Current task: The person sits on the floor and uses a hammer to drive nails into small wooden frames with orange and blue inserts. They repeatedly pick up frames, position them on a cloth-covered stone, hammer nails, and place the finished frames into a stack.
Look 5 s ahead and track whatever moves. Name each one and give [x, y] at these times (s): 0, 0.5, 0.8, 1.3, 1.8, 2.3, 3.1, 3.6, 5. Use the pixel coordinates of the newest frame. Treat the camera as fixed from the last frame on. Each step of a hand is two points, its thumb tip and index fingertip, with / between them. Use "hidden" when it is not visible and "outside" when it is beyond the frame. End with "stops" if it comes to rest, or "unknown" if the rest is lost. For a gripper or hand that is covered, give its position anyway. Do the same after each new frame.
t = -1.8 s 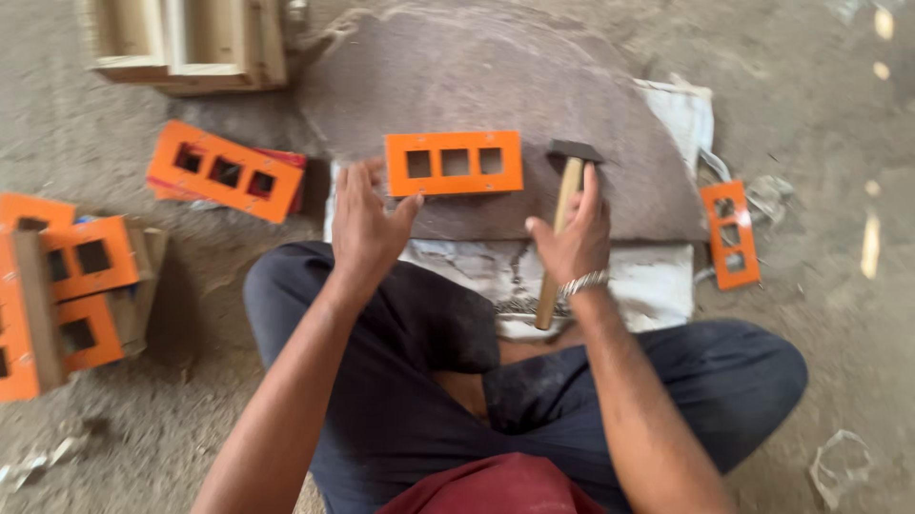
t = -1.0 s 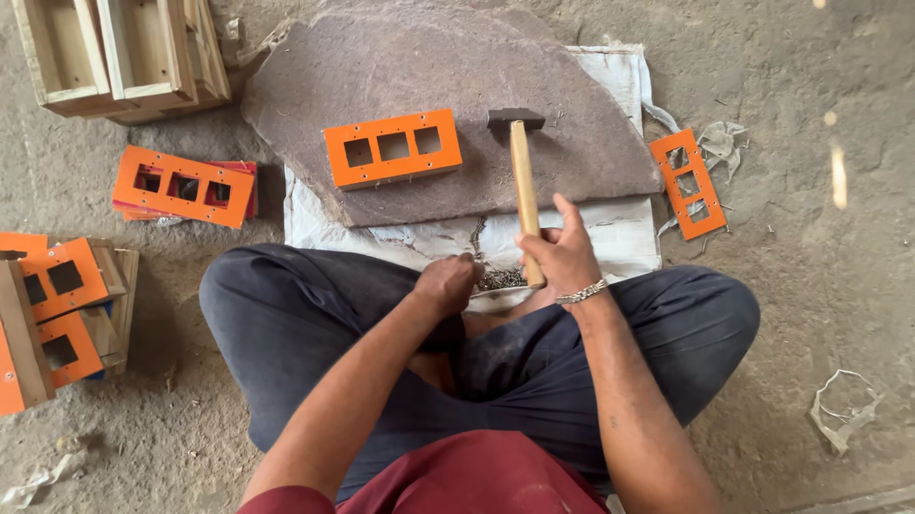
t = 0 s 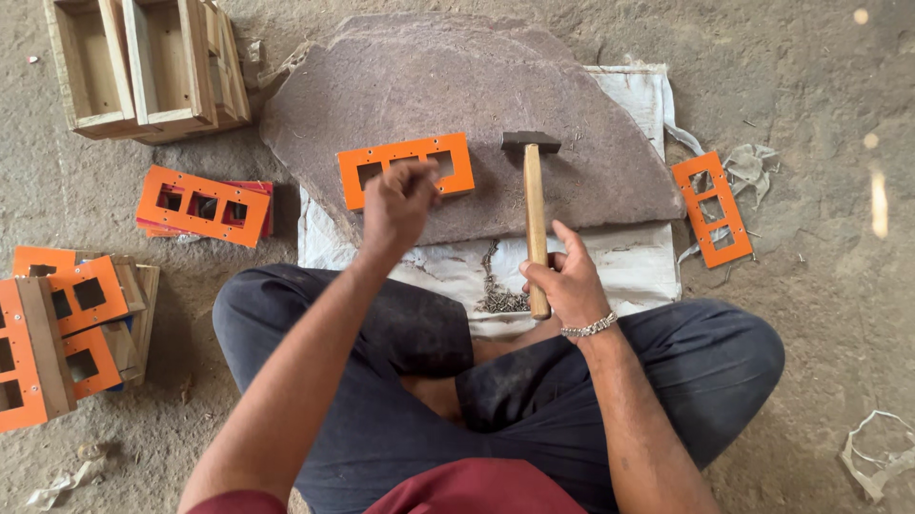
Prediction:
hammer with wooden handle: [535, 200] [531, 201] [531, 200] [530, 196] [488, 174] [479, 174] [712, 117] [509, 139] [566, 203]
left hand: [432, 177]/[435, 169] [429, 142]/[430, 134] [435, 146]/[435, 143] [440, 148]/[443, 145] [439, 146]/[423, 112] [440, 146]/[416, 111] [422, 144]/[406, 106] [424, 142]/[409, 112] [485, 278]/[487, 250]
right hand: [525, 266]/[555, 225] [518, 272]/[540, 227] [519, 268]/[534, 225] [518, 258]/[543, 218] [503, 258]/[517, 204] [496, 258]/[507, 204] [569, 213]/[603, 172] [502, 239]/[523, 195] [554, 243]/[570, 209]

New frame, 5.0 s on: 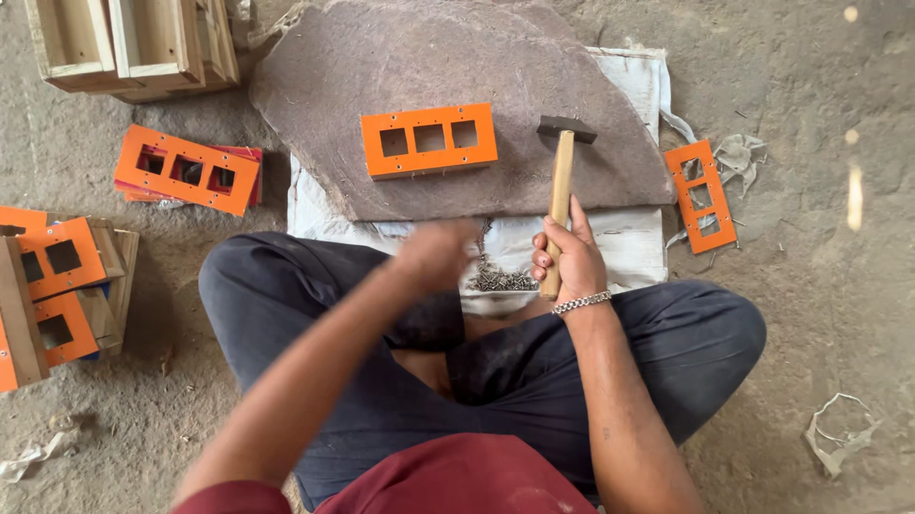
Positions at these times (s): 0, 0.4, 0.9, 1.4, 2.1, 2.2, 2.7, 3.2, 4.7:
hammer with wooden handle: [562, 183] [558, 187] [559, 186] [559, 184] [561, 175] [545, 161] [464, 156] [448, 141] [675, 194]
small metal nail: hidden hidden [478, 245] [386, 99] [404, 117] [406, 117] [408, 114] [406, 114] hidden
left hand: [478, 255]/[481, 228] [483, 281]/[480, 276] [477, 253]/[472, 251] [384, 108]/[386, 101] [397, 120]/[399, 114] [403, 122]/[403, 115] [400, 114]/[393, 85] [400, 116]/[371, 71] [381, 122]/[343, 65]
right hand: [549, 223]/[565, 190] [544, 223]/[562, 191] [543, 223]/[558, 189] [546, 227]/[564, 194] [537, 241]/[573, 200] [527, 245]/[559, 197] [477, 236]/[489, 184] [465, 224]/[471, 170] [537, 190]/[564, 168]

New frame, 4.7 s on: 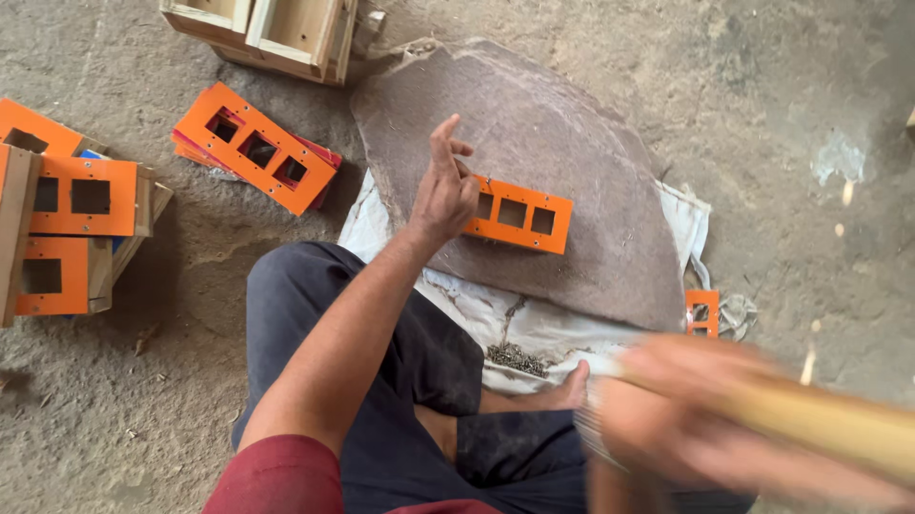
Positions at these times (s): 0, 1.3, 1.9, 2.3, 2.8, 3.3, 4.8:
hammer with wooden handle: [815, 421] [591, 294] [559, 273] [564, 285] [565, 284] [566, 286] [553, 254]
wooden frame with orange three-hole plate: [512, 214] [492, 220] [485, 219] stops
left hand: [457, 176]/[452, 118] [460, 241]/[506, 192] [490, 338]/[486, 322] [488, 348]/[488, 344] [498, 359]/[495, 353] [496, 241]/[493, 242] [511, 198]/[516, 168]
right hand: [662, 348]/[699, 343] [560, 328]/[595, 304] [532, 327]/[568, 291] [536, 334]/[571, 297] [537, 333]/[571, 297] [535, 333]/[571, 299] [536, 329]/[564, 288]

